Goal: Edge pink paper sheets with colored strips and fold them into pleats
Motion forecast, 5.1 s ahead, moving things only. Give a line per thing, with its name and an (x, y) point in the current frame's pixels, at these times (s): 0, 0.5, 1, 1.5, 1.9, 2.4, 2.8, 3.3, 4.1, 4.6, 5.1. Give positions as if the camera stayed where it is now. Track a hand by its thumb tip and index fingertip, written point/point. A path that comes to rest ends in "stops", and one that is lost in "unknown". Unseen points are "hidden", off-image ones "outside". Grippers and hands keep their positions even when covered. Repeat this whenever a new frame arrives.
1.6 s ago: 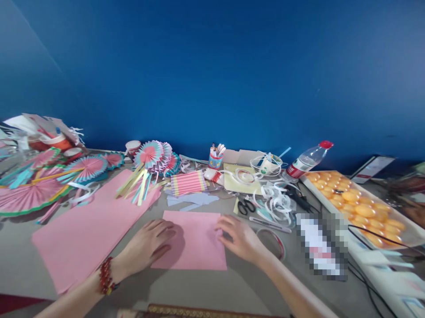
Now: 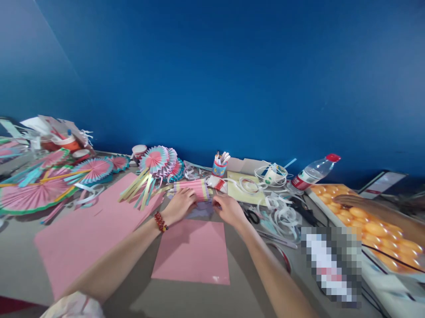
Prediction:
lavender paper strip: (203, 207) (204, 201) (192, 249) (192, 232) (188, 243) (188, 244) (187, 235) stops
left hand: (197, 204)/(196, 204) (191, 195)/(192, 197) (173, 245)/(173, 248) (171, 223)/(172, 226) (165, 234)/(168, 236) (166, 236)/(167, 241) (165, 228)/(168, 231) stops
right hand: (217, 207)/(214, 206) (223, 199)/(221, 201) (214, 250)/(208, 253) (213, 229)/(209, 227) (211, 242)/(208, 243) (214, 248)/(205, 244) (206, 238)/(205, 241) stops

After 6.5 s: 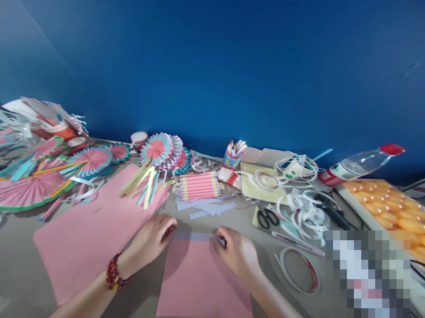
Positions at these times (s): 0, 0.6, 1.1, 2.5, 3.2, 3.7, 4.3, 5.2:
lavender paper strip: (195, 236) (195, 239) (205, 243) (212, 248) (203, 247) stops
lavender paper strip: hidden hidden hidden hidden (199, 207) (198, 206) (209, 224) (201, 282)
left hand: (170, 229)/(175, 231) (165, 226)/(171, 224) (196, 273)/(210, 248) (193, 271)/(210, 248) (195, 266)/(206, 243) (192, 254)/(201, 240) (189, 244)/(198, 222) (176, 271)/(175, 279)
right hand: (218, 239)/(220, 243) (219, 239)/(220, 242) (218, 238)/(219, 241) (230, 246)/(219, 241) (215, 214)/(212, 215) (224, 203)/(219, 203) (229, 232)/(222, 234) (235, 277)/(238, 284)

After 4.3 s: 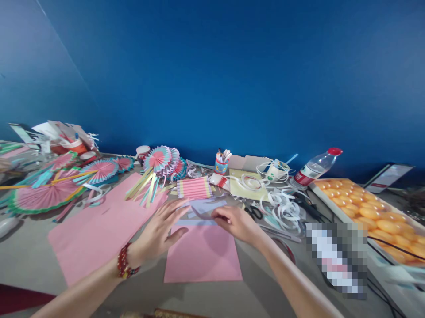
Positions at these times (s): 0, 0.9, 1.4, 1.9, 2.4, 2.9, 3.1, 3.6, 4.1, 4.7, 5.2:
lavender paper strip: (201, 215) (195, 259) (193, 268) stops
left hand: (185, 228)/(192, 209) (174, 254)/(173, 262) (172, 264)/(171, 270) (171, 264)/(171, 274) (173, 265)/(171, 276) (175, 268)/(168, 277) stops
right hand: (218, 220)/(212, 222) (223, 257)/(226, 263) (221, 263)/(224, 269) (224, 263)/(224, 268) (223, 265)/(223, 270) stops

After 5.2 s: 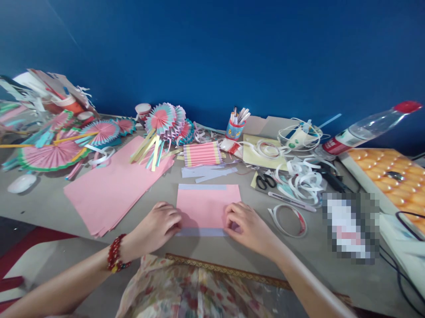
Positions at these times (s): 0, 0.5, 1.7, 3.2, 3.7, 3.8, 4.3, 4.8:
lavender paper strip: (202, 231) (201, 232) (207, 232) (200, 263) stops
thin lavender paper strip: hidden hidden hidden (238, 165) (279, 191) (279, 189) (273, 196) (239, 183)
left hand: (181, 225)/(179, 230) (175, 224)/(175, 226) (197, 222)/(208, 196) (188, 200)/(195, 199) (191, 199)/(197, 201) (195, 197)/(199, 200) (263, 204)/(256, 213) (222, 182)/(214, 187)
right hand: (228, 227)/(230, 229) (230, 226)/(230, 227) (227, 232)/(223, 223) (239, 157)/(240, 161) (280, 146)/(275, 155) (287, 146)/(281, 154) (305, 150)/(283, 173) (298, 157)/(278, 175)

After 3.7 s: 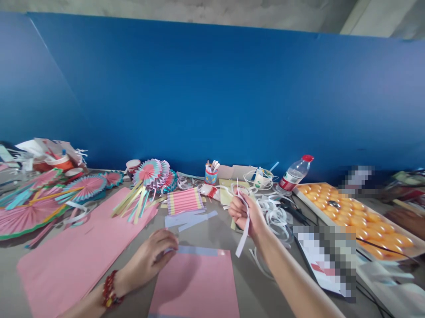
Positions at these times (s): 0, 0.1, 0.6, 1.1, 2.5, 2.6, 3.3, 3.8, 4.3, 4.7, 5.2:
thin lavender paper strip: (245, 228) (245, 226) (240, 233) (216, 225) (200, 251) (200, 251) (196, 203) (186, 157) (192, 163) (194, 166) (189, 171)
left hand: (173, 249)/(179, 251) (176, 246)/(181, 249) (234, 242)/(232, 255) (202, 226)/(196, 233) (174, 239)/(171, 244) (174, 239)/(171, 244) (175, 196)/(174, 200) (182, 149)/(178, 150) (179, 155)/(176, 153) (184, 160)/(181, 157) (180, 160)/(176, 157)
right hand: (237, 190)/(237, 197) (241, 190)/(240, 196) (250, 193)/(244, 211) (252, 197)/(244, 213) (225, 251)/(222, 249) (226, 251)/(223, 248) (222, 219)/(218, 211) (221, 221)/(217, 218) (220, 223)/(216, 222) (221, 224)/(217, 224) (221, 226)/(217, 226)

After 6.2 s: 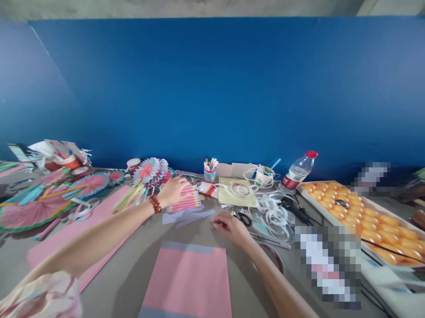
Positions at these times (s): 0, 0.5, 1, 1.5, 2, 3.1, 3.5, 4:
pleated pink paper with yellow edges: (187, 199) (187, 199) (187, 199) (187, 199) (182, 198) (177, 163) (184, 169) (191, 184)
left hand: (190, 193)/(190, 187) (180, 224)/(183, 222) (174, 235)/(180, 223) (174, 221)/(178, 224) (172, 209)/(175, 205) (164, 171)/(164, 173) (170, 175)/(171, 179) (183, 188)/(184, 190)

